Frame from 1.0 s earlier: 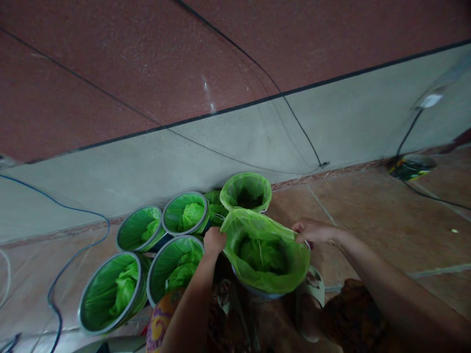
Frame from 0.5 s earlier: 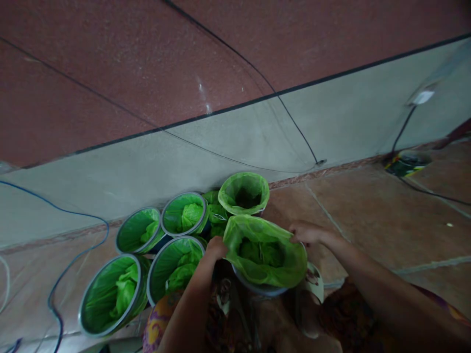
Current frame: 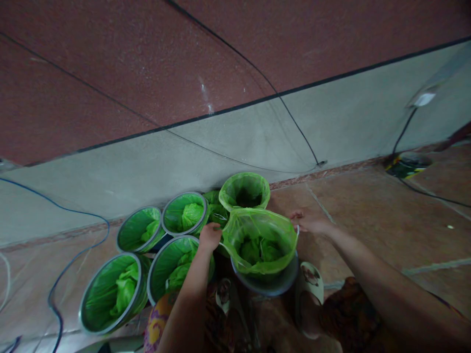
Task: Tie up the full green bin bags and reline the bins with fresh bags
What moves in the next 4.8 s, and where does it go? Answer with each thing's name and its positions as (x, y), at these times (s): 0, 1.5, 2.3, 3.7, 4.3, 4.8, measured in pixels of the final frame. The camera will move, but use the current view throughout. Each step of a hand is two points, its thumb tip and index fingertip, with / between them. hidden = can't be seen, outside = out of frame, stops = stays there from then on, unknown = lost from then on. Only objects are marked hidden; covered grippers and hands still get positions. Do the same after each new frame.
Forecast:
full green drawstring bin bag: (260, 242) (270, 259) (270, 266) (265, 259) stops
left hand: (220, 232)/(222, 227) (270, 230)/(276, 238) (279, 247)/(286, 253) (256, 229)/(264, 215) (257, 226)/(267, 222) (256, 219)/(261, 223)
right hand: (289, 221)/(289, 223) (271, 189)/(271, 194) (261, 214)/(252, 213) (264, 220)/(262, 225) (263, 227)/(257, 226) (260, 217)/(257, 220)

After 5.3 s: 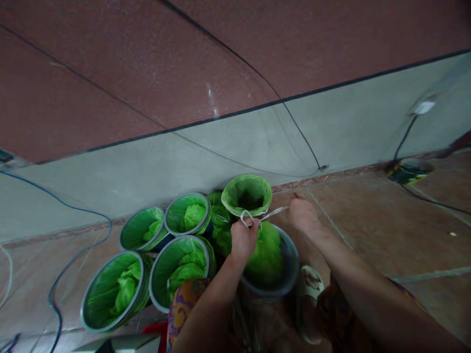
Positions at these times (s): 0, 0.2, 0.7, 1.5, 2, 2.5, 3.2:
left hand: (258, 221)/(259, 223) (257, 221)/(259, 225) (260, 227)/(263, 231) (258, 222)/(258, 228) (263, 234)/(263, 229) stops

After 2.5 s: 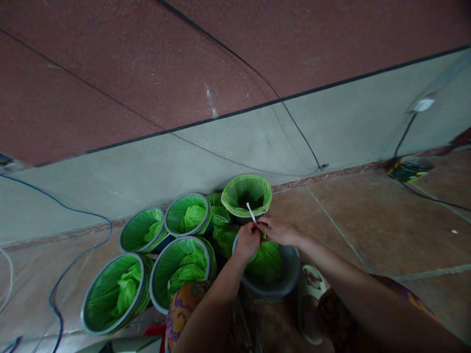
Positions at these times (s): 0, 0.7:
right hand: (257, 225)/(256, 230) (263, 234)/(264, 238)

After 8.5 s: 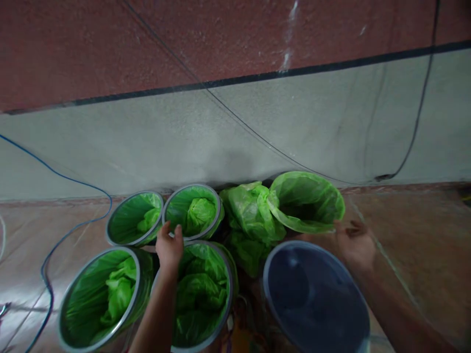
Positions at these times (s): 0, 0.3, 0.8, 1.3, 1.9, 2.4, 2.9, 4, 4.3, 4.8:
empty green bin bag: (248, 251) (245, 254) (249, 241) outside hidden outside hidden outside outside hidden
left hand: (181, 228)/(177, 226) (224, 255)/(223, 247) (252, 281)/(232, 233) outside/(290, 335) outside unknown
right hand: (328, 222)/(336, 224) (253, 248)/(249, 249) (282, 222)/(272, 217) unknown

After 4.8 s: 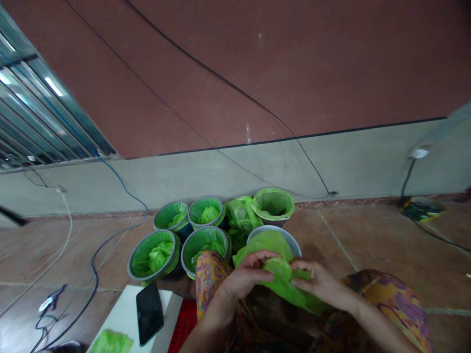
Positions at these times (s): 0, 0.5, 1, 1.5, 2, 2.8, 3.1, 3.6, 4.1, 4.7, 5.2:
empty green bin bag: (280, 272) (286, 282) (288, 270) (285, 226) (314, 209) (313, 221) (312, 221) (288, 238) (255, 270) (227, 289) (213, 307)
left hand: (274, 279)/(280, 259) (262, 266)/(269, 256) (233, 246)/(238, 232) (250, 242)/(253, 230) (261, 237)/(264, 226) (240, 228)/(244, 219) (232, 226)/(241, 215) (216, 235)/(219, 226) (204, 236)/(218, 236) (202, 286)/(201, 279) (172, 316)/(170, 305)
right hand: (292, 281)/(288, 276) (292, 272)/(298, 275) (326, 244)/(324, 243) (296, 252)/(294, 232) (304, 240)/(289, 233) (405, 247)/(404, 246) (406, 241)/(408, 242) (370, 279)/(367, 277) (295, 324)/(276, 314) (220, 309)/(216, 309) (237, 266)/(240, 255)

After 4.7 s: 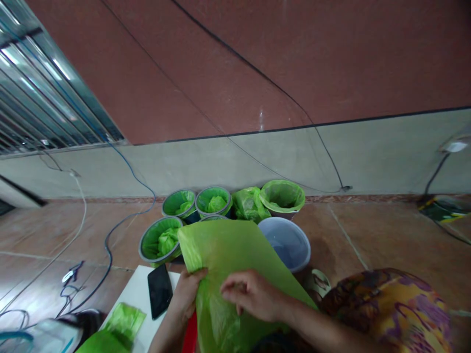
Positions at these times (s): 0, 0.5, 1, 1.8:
empty green bin bag: (235, 275) (220, 290) (220, 285) (253, 241)
left hand: (212, 270)/(210, 264) (182, 295)/(180, 285) (185, 292)/(185, 284) (190, 243)/(193, 229)
right hand: (229, 293)/(225, 292) (244, 254)/(246, 243) unknown

